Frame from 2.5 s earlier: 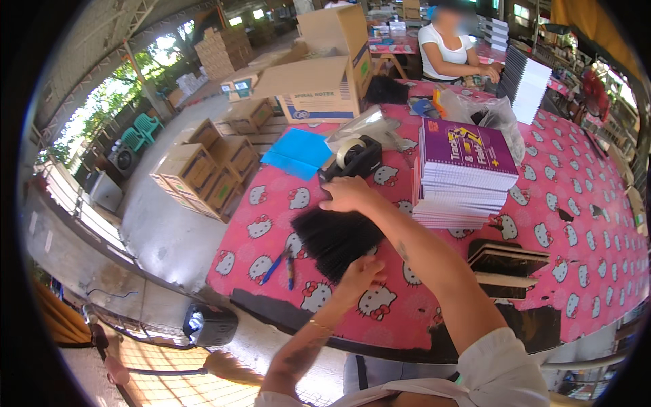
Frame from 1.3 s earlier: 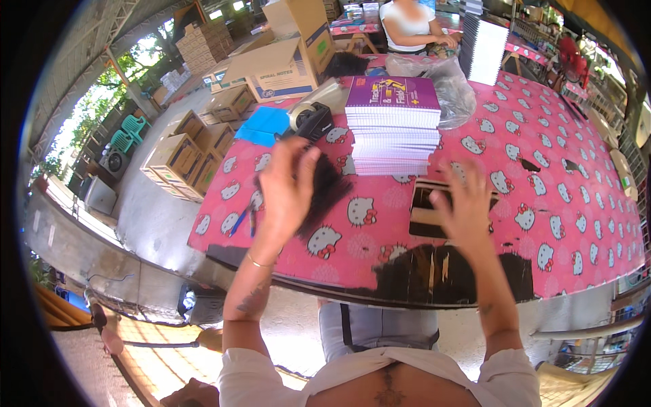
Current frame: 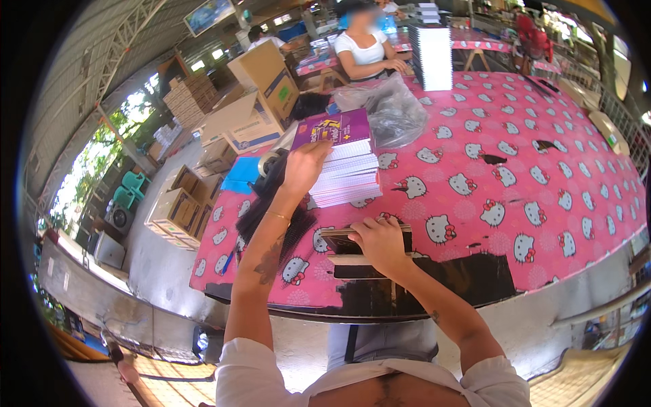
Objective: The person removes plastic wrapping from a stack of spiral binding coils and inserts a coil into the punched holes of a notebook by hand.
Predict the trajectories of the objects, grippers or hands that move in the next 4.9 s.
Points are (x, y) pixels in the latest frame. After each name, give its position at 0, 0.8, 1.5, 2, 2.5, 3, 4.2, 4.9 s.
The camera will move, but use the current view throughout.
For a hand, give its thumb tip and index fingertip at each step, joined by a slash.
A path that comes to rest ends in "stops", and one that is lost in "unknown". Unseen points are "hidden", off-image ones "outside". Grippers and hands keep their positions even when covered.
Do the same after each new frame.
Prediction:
dark wooden slotted notebook holder: (368, 251) (366, 272) stops
purple Track & Field notebook: (334, 131) (377, 217) (364, 238) (353, 253) (370, 235) (367, 237) (366, 237) (367, 243)
black spiral binding coil: hidden hidden hidden hidden (298, 247) (299, 248) (300, 240) (314, 243)
left hand: (330, 152)/(329, 142) (366, 221)/(374, 210) (313, 249)/(311, 245) (311, 251)/(307, 239) (302, 250)/(303, 240) (310, 245)/(310, 241) (320, 240)/(318, 234) (344, 270)/(322, 244)
right hand: (351, 237)/(358, 229) (400, 231)/(402, 212) (400, 257)/(416, 231) (387, 271)/(409, 245) (328, 243)/(325, 230) (329, 239)/(327, 234) (341, 239)/(339, 237) (341, 245)/(339, 240)

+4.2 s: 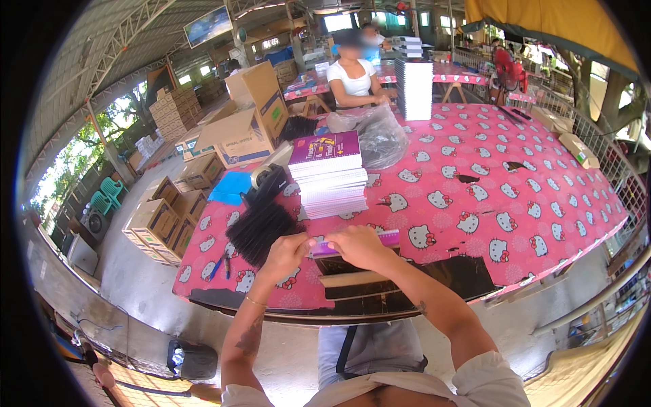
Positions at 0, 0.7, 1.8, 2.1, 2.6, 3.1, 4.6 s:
purple Track & Field notebook: (356, 243) (357, 249) (359, 252) (366, 251) (357, 257) (344, 260) (341, 259)
black spiral binding coil: (295, 244) (310, 250) (330, 252) (342, 250) (341, 253) (335, 258) (340, 254)
left hand: (315, 244)/(312, 239) (336, 273)/(315, 248) (364, 295)/(349, 266) (348, 253)/(343, 245) (355, 263)/(330, 229) (372, 291)/(360, 256) (381, 270)/(369, 241)
right hand: (334, 243)/(332, 242) (334, 248)/(332, 245) (350, 253)/(346, 236) (379, 257)/(378, 229) (368, 257)/(367, 248) (362, 258)/(363, 250) (372, 265)/(371, 255)

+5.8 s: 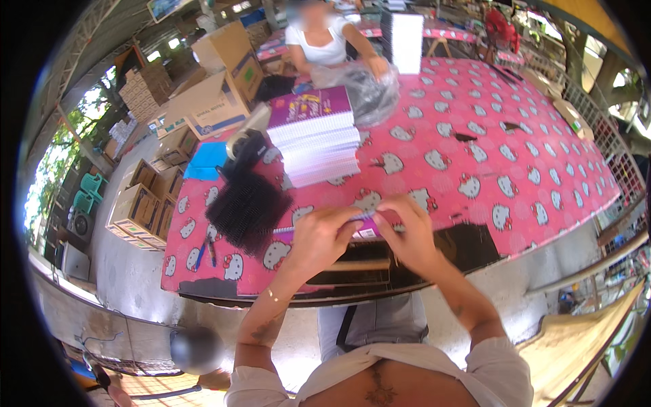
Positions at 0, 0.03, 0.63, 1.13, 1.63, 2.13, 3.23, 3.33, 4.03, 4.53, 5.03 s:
bundle of black spiral coils: (248, 211) (248, 211) (248, 211) (248, 211) (248, 211) (248, 211) (257, 210) (263, 213) (253, 206) (245, 208) (245, 208)
purple Track & Field notebook: (331, 228) (337, 218) (461, 196) stops
purple Track & Field notebook: (309, 106) (309, 106) (323, 107) (386, 216) (356, 230) (384, 232) (385, 229) (385, 229) (385, 229) (379, 227) (378, 236)
black spiral binding coil: (325, 224) (319, 213) (439, 194) stops
black spiral binding coil: hidden hidden hidden hidden hidden hidden hidden hidden hidden (271, 221) (295, 256)
left hand: (360, 219)/(355, 208) (354, 213)/(349, 200) (298, 115)/(303, 108) (356, 224)/(368, 200) (297, 241)/(295, 225) (328, 261)/(325, 251) (229, 191)/(226, 206) (239, 207)/(234, 222) (278, 213)/(267, 213) (285, 227)/(280, 216) (310, 257)/(308, 247)
right hand: (381, 226)/(390, 207) (381, 227)/(392, 200) (476, 200)/(490, 174) (398, 239)/(400, 222) (379, 240)/(391, 213) (411, 242)/(423, 220) (262, 213)/(286, 204) (266, 205)/(292, 197) (228, 169)/(233, 157) (329, 237)/(327, 219) (336, 245)/(332, 237)

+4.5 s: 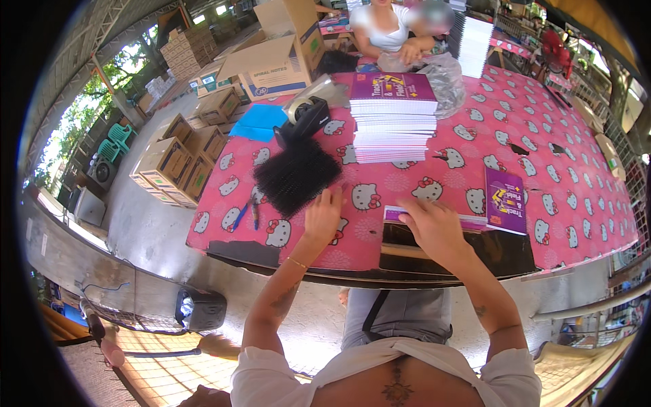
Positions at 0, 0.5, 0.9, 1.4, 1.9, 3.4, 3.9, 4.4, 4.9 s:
purple Track & Field notebook: (435, 218) (433, 227) (433, 228) (430, 231) (428, 230) (434, 223) (409, 224) (408, 225) (402, 226)
black spiral binding coil: (328, 193) (361, 230) (361, 226) (374, 218) (381, 219) (425, 217) (407, 217) stops
left hand: (341, 202)/(338, 190) (377, 234)/(377, 224) (375, 225)/(369, 226) (388, 226)/(391, 211) (404, 234)/(391, 206) (437, 233)/(423, 194) (426, 250)/(418, 211) (437, 229)/(422, 185) (450, 248)/(441, 203)
right hand: (400, 217)/(402, 199) (405, 227)/(402, 218) (403, 227)/(403, 221) (408, 232)/(407, 219) (416, 229)/(413, 220) (454, 236)/(457, 207) (430, 232)/(432, 223) (440, 236)/(436, 226) (438, 238)/(436, 221)

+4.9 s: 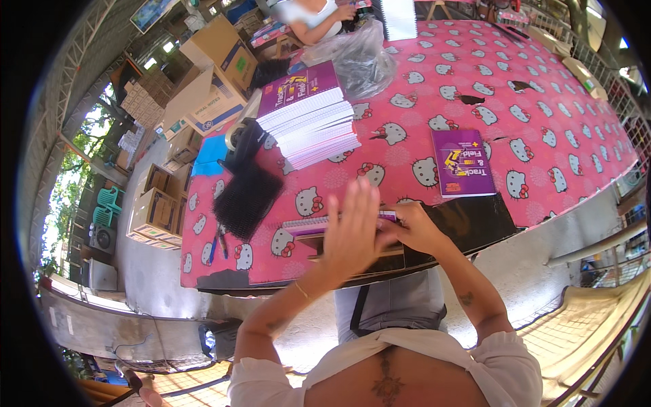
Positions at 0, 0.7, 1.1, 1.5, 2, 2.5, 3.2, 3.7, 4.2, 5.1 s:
purple Track & Field notebook: (343, 224) (340, 222) (451, 128) (459, 160) (459, 160) (463, 157) (460, 162) stops
purple Track & Field notebook: (297, 89) (297, 89) (288, 88) (338, 147) (352, 215) (343, 215) (343, 215) (357, 211) stops
black spiral binding coil: (339, 219) (338, 217) (451, 118) (453, 128) (453, 128) (436, 158) (432, 162) stops
black spiral binding coil: hidden hidden hidden hidden hidden hidden (246, 192) (279, 242) (280, 228) (282, 220)
left hand: (395, 235)/(369, 192) (379, 221)/(376, 214) (284, 110)/(283, 100) (302, 137)/(300, 123) (332, 225)/(334, 210) (266, 208)/(261, 198) (251, 193)/(248, 185) (289, 237)/(285, 230) (285, 223)/(277, 213) (300, 217)/(294, 213)
right hand: (380, 227)/(374, 210) (387, 217)/(384, 206) (475, 157)/(469, 144) (425, 201)/(434, 153) (378, 230)/(379, 204) (437, 170)/(453, 147) (368, 221)/(364, 183) (315, 222)/(308, 216) (313, 223)/(306, 218) (327, 217)/(319, 213)

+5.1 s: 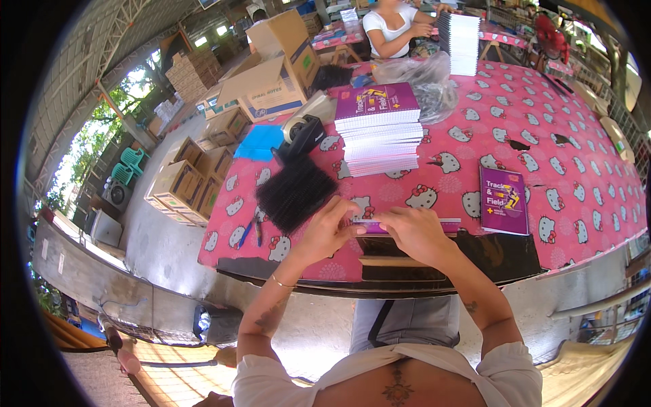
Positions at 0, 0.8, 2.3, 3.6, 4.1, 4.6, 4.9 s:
purple Track & Field notebook: (407, 226) (407, 227) (406, 224) (388, 224) (386, 225) (389, 224) (393, 222)
black spiral binding coil: (341, 220) (340, 223) (372, 216) (392, 216) (390, 218) (392, 219) (395, 217)
left hand: (360, 221)/(354, 215) (352, 237)/(348, 225) (396, 224)/(379, 183) (427, 226)/(408, 182) (432, 246)/(423, 204) (428, 226)/(425, 222) (430, 229)/(429, 223)
right hand: (387, 226)/(379, 221) (372, 225)/(370, 213) (413, 223)/(405, 214) (427, 231)/(423, 219) (425, 237)/(427, 229) (444, 225)/(439, 217) (439, 228)/(442, 221)

